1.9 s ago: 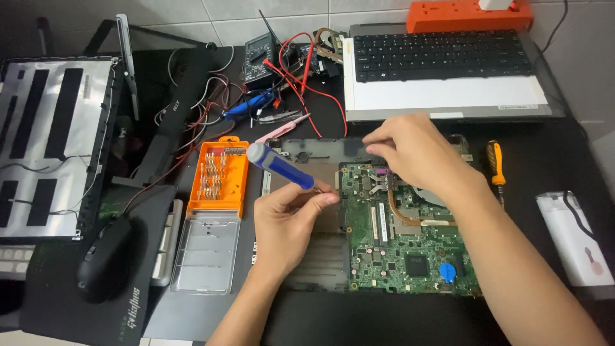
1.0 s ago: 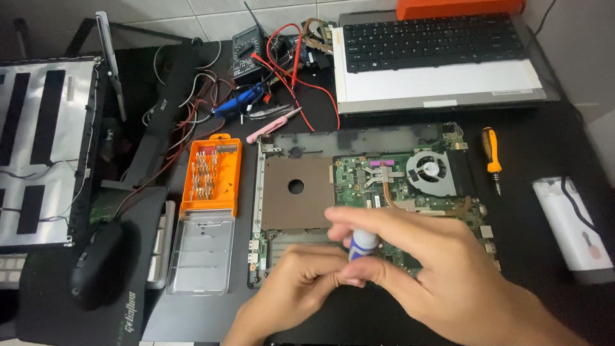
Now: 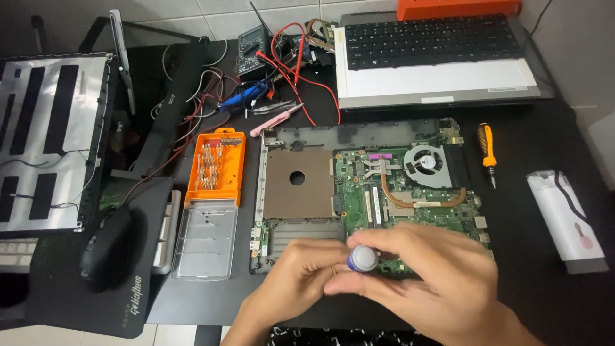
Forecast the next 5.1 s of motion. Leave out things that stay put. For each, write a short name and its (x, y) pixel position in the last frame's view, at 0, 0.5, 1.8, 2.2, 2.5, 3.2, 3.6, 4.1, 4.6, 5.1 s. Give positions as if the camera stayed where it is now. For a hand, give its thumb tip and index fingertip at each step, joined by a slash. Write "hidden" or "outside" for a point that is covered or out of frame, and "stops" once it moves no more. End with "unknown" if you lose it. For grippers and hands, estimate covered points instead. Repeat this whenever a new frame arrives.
blue and gray screwdriver: (360, 259) (354, 270) (360, 259) (354, 252) (357, 252) (354, 251) (349, 249) (353, 242) stops
left hand: (352, 263)/(359, 275) (354, 270)/(363, 259) (360, 265)/(361, 254) (363, 265)/(359, 263) (356, 260)/(341, 274) (362, 262)/(358, 266) (358, 262)/(363, 267) (359, 263)/(358, 271) (359, 262)/(359, 265) (360, 264)/(350, 271)
right hand: (325, 288)/(357, 245) (350, 284)/(324, 245) (334, 278)/(322, 233) (340, 285)/(324, 232) (344, 268)/(323, 228) (339, 280)/(328, 213) (354, 251)/(321, 216) (352, 247)/(332, 205) (356, 241)/(331, 204) (351, 241)/(328, 207)

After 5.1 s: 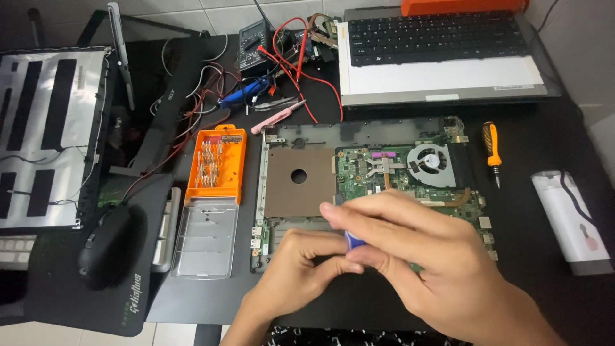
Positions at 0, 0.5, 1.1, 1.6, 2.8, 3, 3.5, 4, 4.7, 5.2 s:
blue and gray screwdriver: (355, 241) (330, 226) (307, 223) (297, 224) (449, 236) (456, 236) (460, 239) (453, 241) (465, 252) (469, 253)
left hand: (363, 265)/(353, 273) (365, 263)/(352, 260) (354, 246)/(350, 255) (348, 235)/(344, 241) (444, 261)/(446, 274) (444, 258)/(447, 271) (436, 258)/(446, 277) (430, 259)/(440, 275) (464, 280)/(460, 267) (464, 274)/(462, 270)
right hand: (355, 244)/(332, 209) (380, 245)/(366, 221) (351, 265)/(357, 263) (369, 158)/(366, 159) (448, 248)/(448, 207) (449, 245)/(459, 207) (445, 255)/(462, 219) (433, 259)/(454, 228) (463, 265)/(457, 215) (475, 266)/(474, 211)

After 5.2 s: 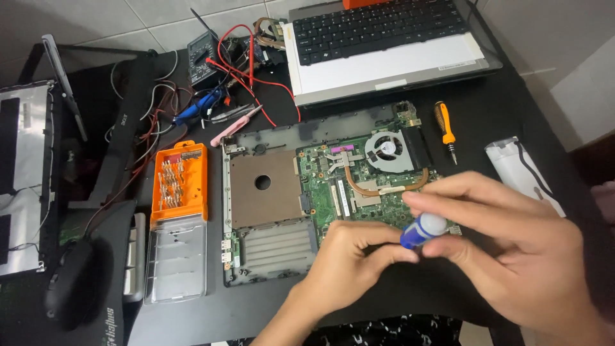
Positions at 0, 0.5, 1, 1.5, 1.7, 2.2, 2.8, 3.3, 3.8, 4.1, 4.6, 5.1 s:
blue and gray screwdriver: (418, 234) (426, 233) (425, 233) (423, 233) (416, 233) (424, 228) (420, 232) (392, 218) (371, 207) (352, 201) (310, 201) (282, 185)
left hand: (419, 254)/(420, 250) (418, 253)/(421, 247) (416, 251)/(424, 247) (415, 252)/(426, 239) (415, 252)/(414, 248) (415, 246)/(412, 254) (417, 253)/(414, 242) (414, 252)/(400, 251) (403, 241)/(397, 239) (393, 234)/(385, 237) (363, 222)/(358, 219) (337, 209)/(331, 208)
right hand: (419, 246)/(412, 193) (429, 247)/(415, 192) (419, 242)/(410, 193) (408, 247)/(409, 192) (404, 252)/(408, 190) (400, 244)/(409, 182) (399, 252)/(412, 188) (438, 215)/(430, 174) (411, 255)/(402, 226) (386, 259)/(386, 239) (371, 235)/(369, 228) (326, 132)/(323, 134)

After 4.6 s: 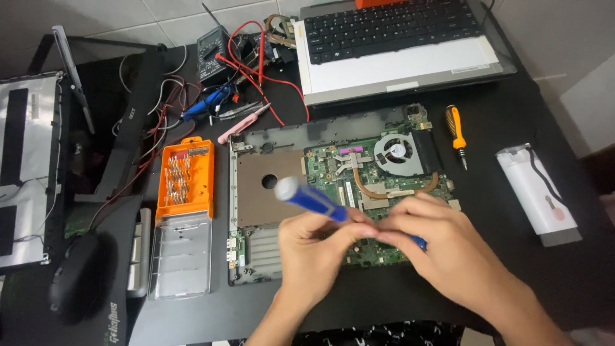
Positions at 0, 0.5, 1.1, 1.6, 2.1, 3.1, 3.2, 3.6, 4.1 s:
blue and gray screwdriver: (321, 204) (292, 186) (366, 189) (437, 188) (435, 190) (446, 196) (445, 194) stops
left hand: (374, 227)/(369, 224) (347, 212)/(340, 211) (398, 217)/(399, 219) (432, 211)/(430, 220) (430, 211)/(433, 217) (441, 218)/(446, 208) (438, 216)/(443, 213) (439, 218)/(441, 213) (430, 215)/(440, 213)
right hand: (380, 240)/(378, 232) (337, 134)/(333, 136) (408, 174)/(390, 144) (436, 196)/(437, 159) (427, 199)/(433, 163) (460, 196)/(455, 139) (467, 191)/(447, 138) (460, 187)/(441, 158) (455, 188)/(453, 148)

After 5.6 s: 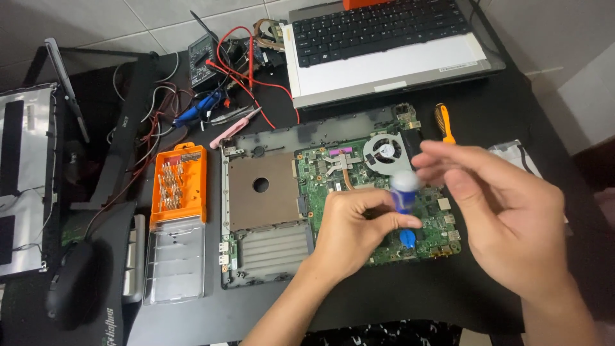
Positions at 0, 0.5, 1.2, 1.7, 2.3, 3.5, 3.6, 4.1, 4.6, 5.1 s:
blue and gray screwdriver: (404, 197) (353, 172) (274, 171) (314, 171) (479, 224) (492, 218) (501, 225) (496, 219) (504, 226) (491, 224)
left hand: (423, 223)/(409, 221) (394, 202)/(385, 196) (332, 180)/(322, 175) (358, 197)/(354, 196) (478, 249)/(470, 250) (477, 244)/(477, 243) (487, 253)/(479, 243) (488, 251)/(482, 243) (491, 256)/(485, 244) (485, 251)/(478, 241)
right hand: (451, 172)/(428, 150) (402, 224)/(393, 199) (342, 144)/(337, 150) (372, 140)/(363, 120) (474, 236)/(483, 186) (517, 217)/(481, 176) (521, 239)/(483, 174) (491, 241)/(488, 174) (490, 244)/(479, 183) (485, 237)/(473, 191)

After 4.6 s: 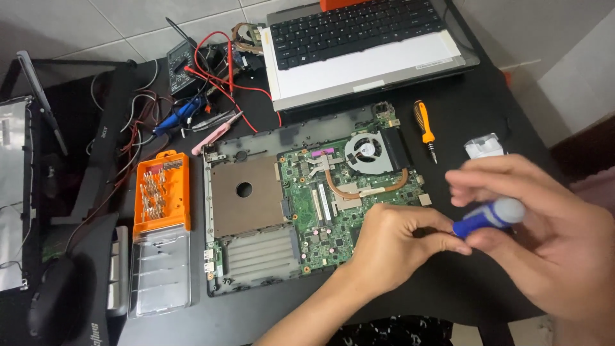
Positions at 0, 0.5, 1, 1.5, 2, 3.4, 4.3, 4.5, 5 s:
blue and gray screwdriver: (480, 220) (467, 219) (469, 212) (465, 212) (442, 202) (236, 171) (406, 171) (443, 153) (443, 149)
left hand: (470, 249)/(464, 238) (464, 245)/(457, 236) (469, 252)/(460, 234) (465, 249)/(460, 229) (459, 243)/(448, 237) (301, 178)/(296, 178) (419, 203)/(422, 196) (444, 188)/(447, 189) (437, 180)/(441, 179)
right hand: (465, 238)/(454, 179) (460, 232)/(448, 187) (463, 221)/(451, 168) (468, 215)/(450, 168) (483, 209)/(455, 182) (322, 171)/(323, 179) (428, 154)/(398, 118) (433, 154)/(434, 120) (420, 158)/(447, 122)

